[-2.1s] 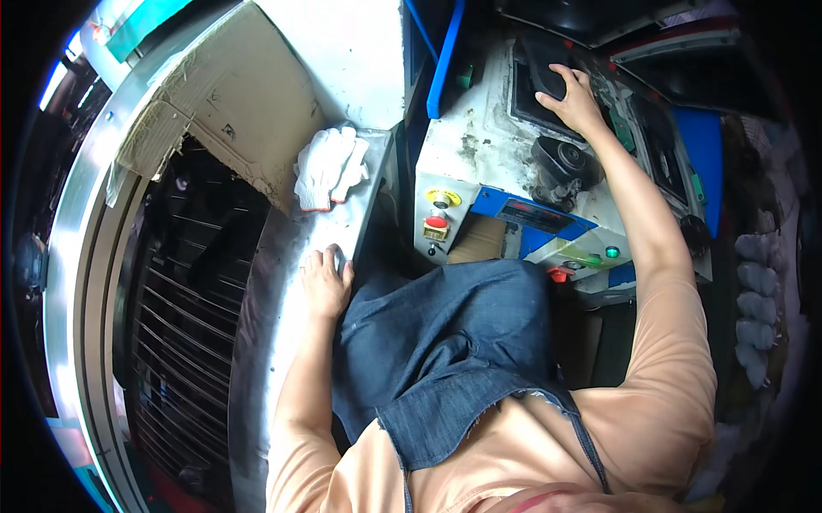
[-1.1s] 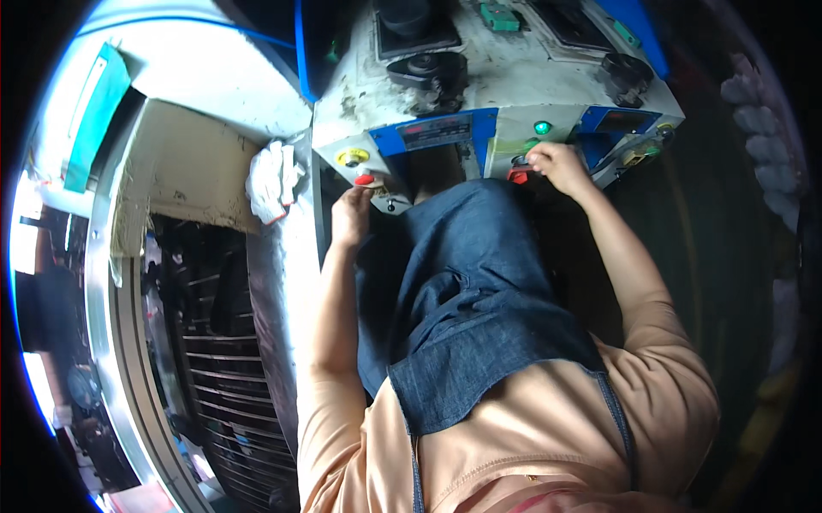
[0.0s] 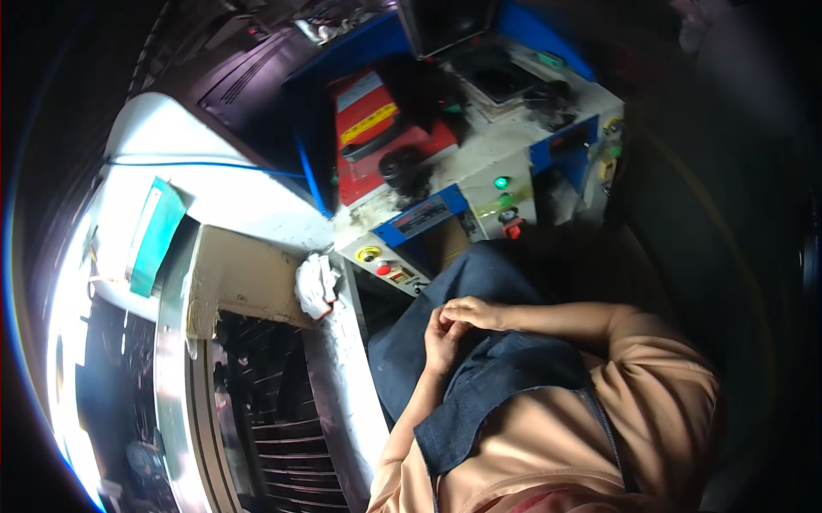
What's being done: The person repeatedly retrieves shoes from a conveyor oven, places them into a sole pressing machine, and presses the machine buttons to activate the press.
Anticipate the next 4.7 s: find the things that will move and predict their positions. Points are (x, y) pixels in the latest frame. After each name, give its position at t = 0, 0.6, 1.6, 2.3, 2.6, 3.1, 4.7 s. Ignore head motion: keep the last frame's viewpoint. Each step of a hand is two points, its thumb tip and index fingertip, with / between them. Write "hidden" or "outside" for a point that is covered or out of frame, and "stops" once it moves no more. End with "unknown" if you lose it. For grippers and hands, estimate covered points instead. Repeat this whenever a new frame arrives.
right hand: (446, 312)/(440, 322) (449, 305)/(435, 323) (447, 309)/(434, 326) (463, 296)/(448, 316) stops

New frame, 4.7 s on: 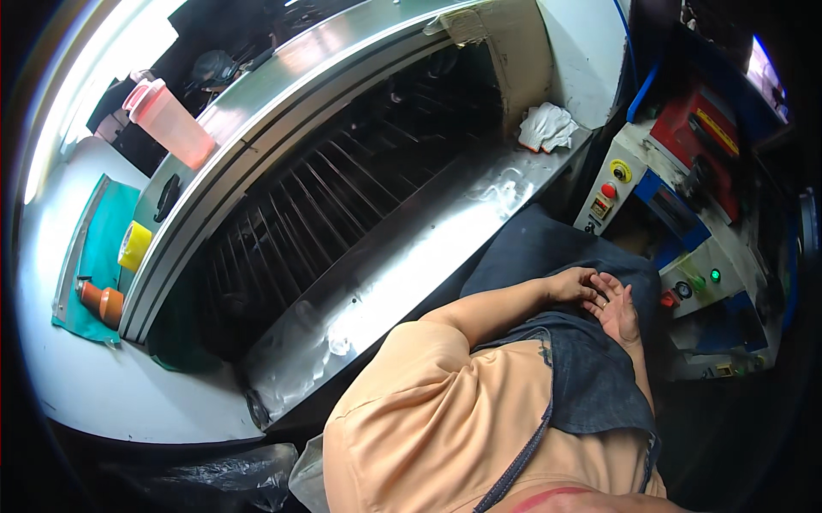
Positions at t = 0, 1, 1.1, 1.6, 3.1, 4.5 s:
left hand: (595, 296)/(599, 289) (593, 298)/(599, 291) (592, 297)/(600, 291) (594, 291)/(598, 287) (596, 288)/(597, 287) (522, 194)/(523, 204)
right hand: (632, 285)/(602, 274) (628, 284)/(598, 275) (628, 281)/(597, 273) (634, 276)/(602, 267) (637, 275)/(605, 265) (680, 293)/(676, 277)

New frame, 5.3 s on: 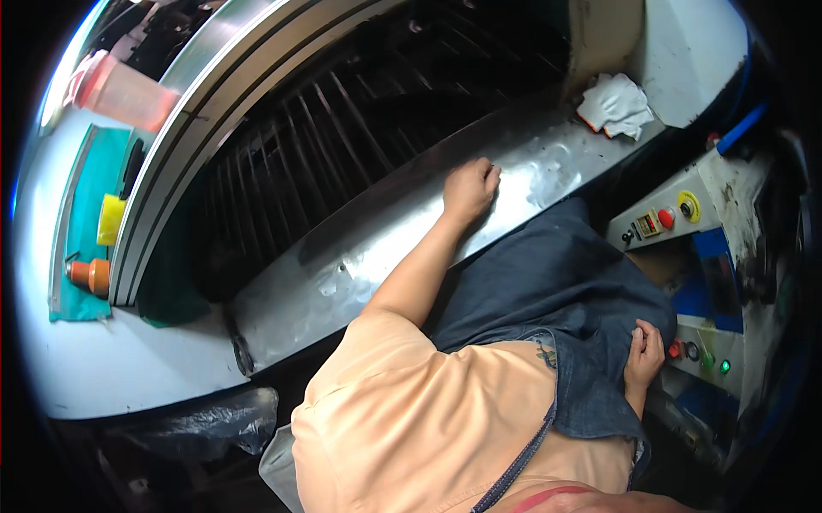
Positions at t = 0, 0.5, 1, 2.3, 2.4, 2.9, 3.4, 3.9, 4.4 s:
black shoe on a green last: hidden (785, 213) hidden (310, 189) (254, 198) (217, 275) stops
black shoe on a green last: hidden hidden hidden hidden hidden hidden hidden (351, 89) (617, 317)
left hand: (492, 170)/(482, 174) (479, 169)/(468, 176) (478, 172)/(466, 178) (314, 176)/(309, 169) (274, 189)/(271, 183) (254, 198)/(226, 207) (294, 103)/(287, 116) (362, 118)/(343, 98) (569, 315)/(671, 334)
right hand: (638, 328)/(638, 320) (684, 326)/(684, 315) (759, 186)/(784, 194) (646, 272)/(623, 249) (652, 270)/(634, 255) (634, 268)/(626, 258) (630, 278)/(624, 270) (633, 271)/(621, 252) (690, 346)/(657, 293)

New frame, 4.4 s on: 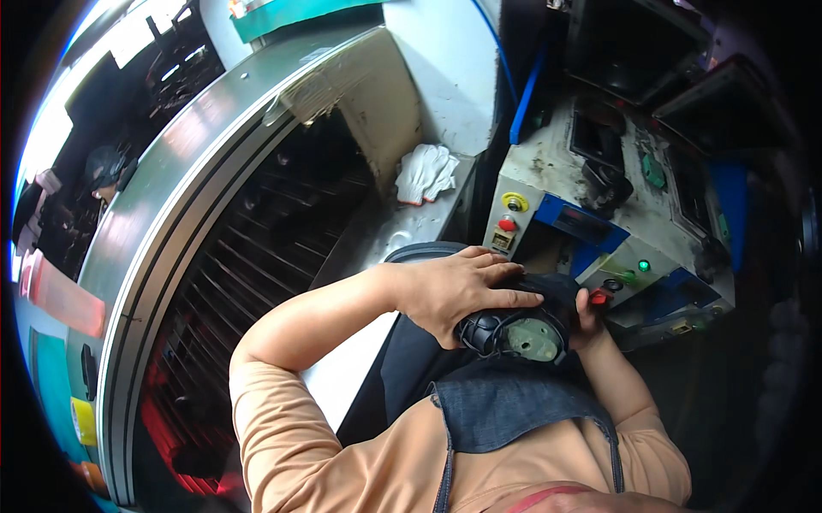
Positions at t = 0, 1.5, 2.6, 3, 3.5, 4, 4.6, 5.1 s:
black shoe on a green last: (495, 314) (594, 125) (591, 129) hidden hidden hidden hidden hidden
left hand: (459, 338)/(540, 291) (427, 247)/(415, 226) (503, 229)/(497, 234) (420, 235)/(413, 242) (407, 258)/(395, 264) (407, 264)/(396, 268) stops
right hand: (577, 284)/(525, 276) (587, 137)/(601, 108) (617, 275)/(616, 274) (582, 295)/(580, 297) (557, 306)/(551, 294) (583, 313)/(575, 301) (602, 333)/(598, 326) (607, 336)/(603, 329)

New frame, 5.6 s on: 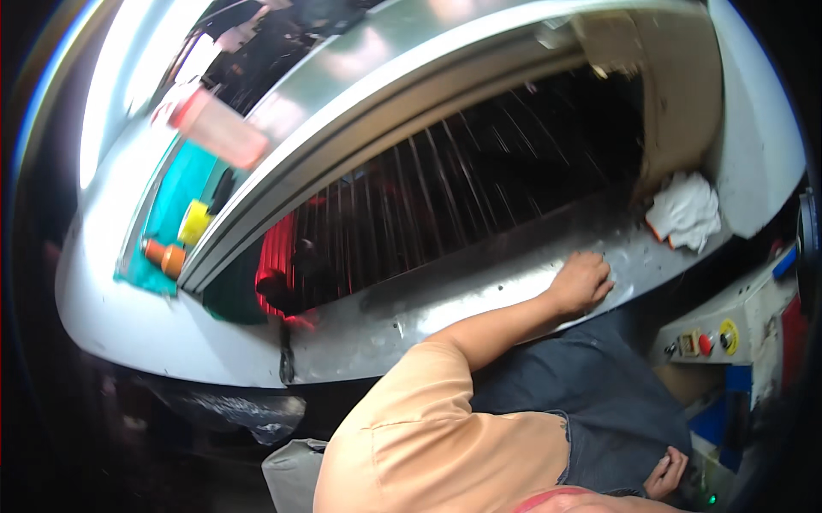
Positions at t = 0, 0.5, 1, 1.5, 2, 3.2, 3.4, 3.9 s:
left hand: (609, 286)/(599, 280) (601, 277)/(594, 272) (570, 272)/(564, 267) (569, 274)/(565, 268) (567, 271)/(563, 272) (548, 286)/(539, 283) (539, 284)/(528, 282) (532, 282)/(522, 279)
right hand: (669, 459)/(672, 449) (666, 424)/(669, 416) (678, 383)/(683, 380) (681, 361)/(688, 357) (718, 376)/(726, 374) (690, 410)/(700, 403) (686, 415)/(694, 409) (686, 424)/(692, 418)

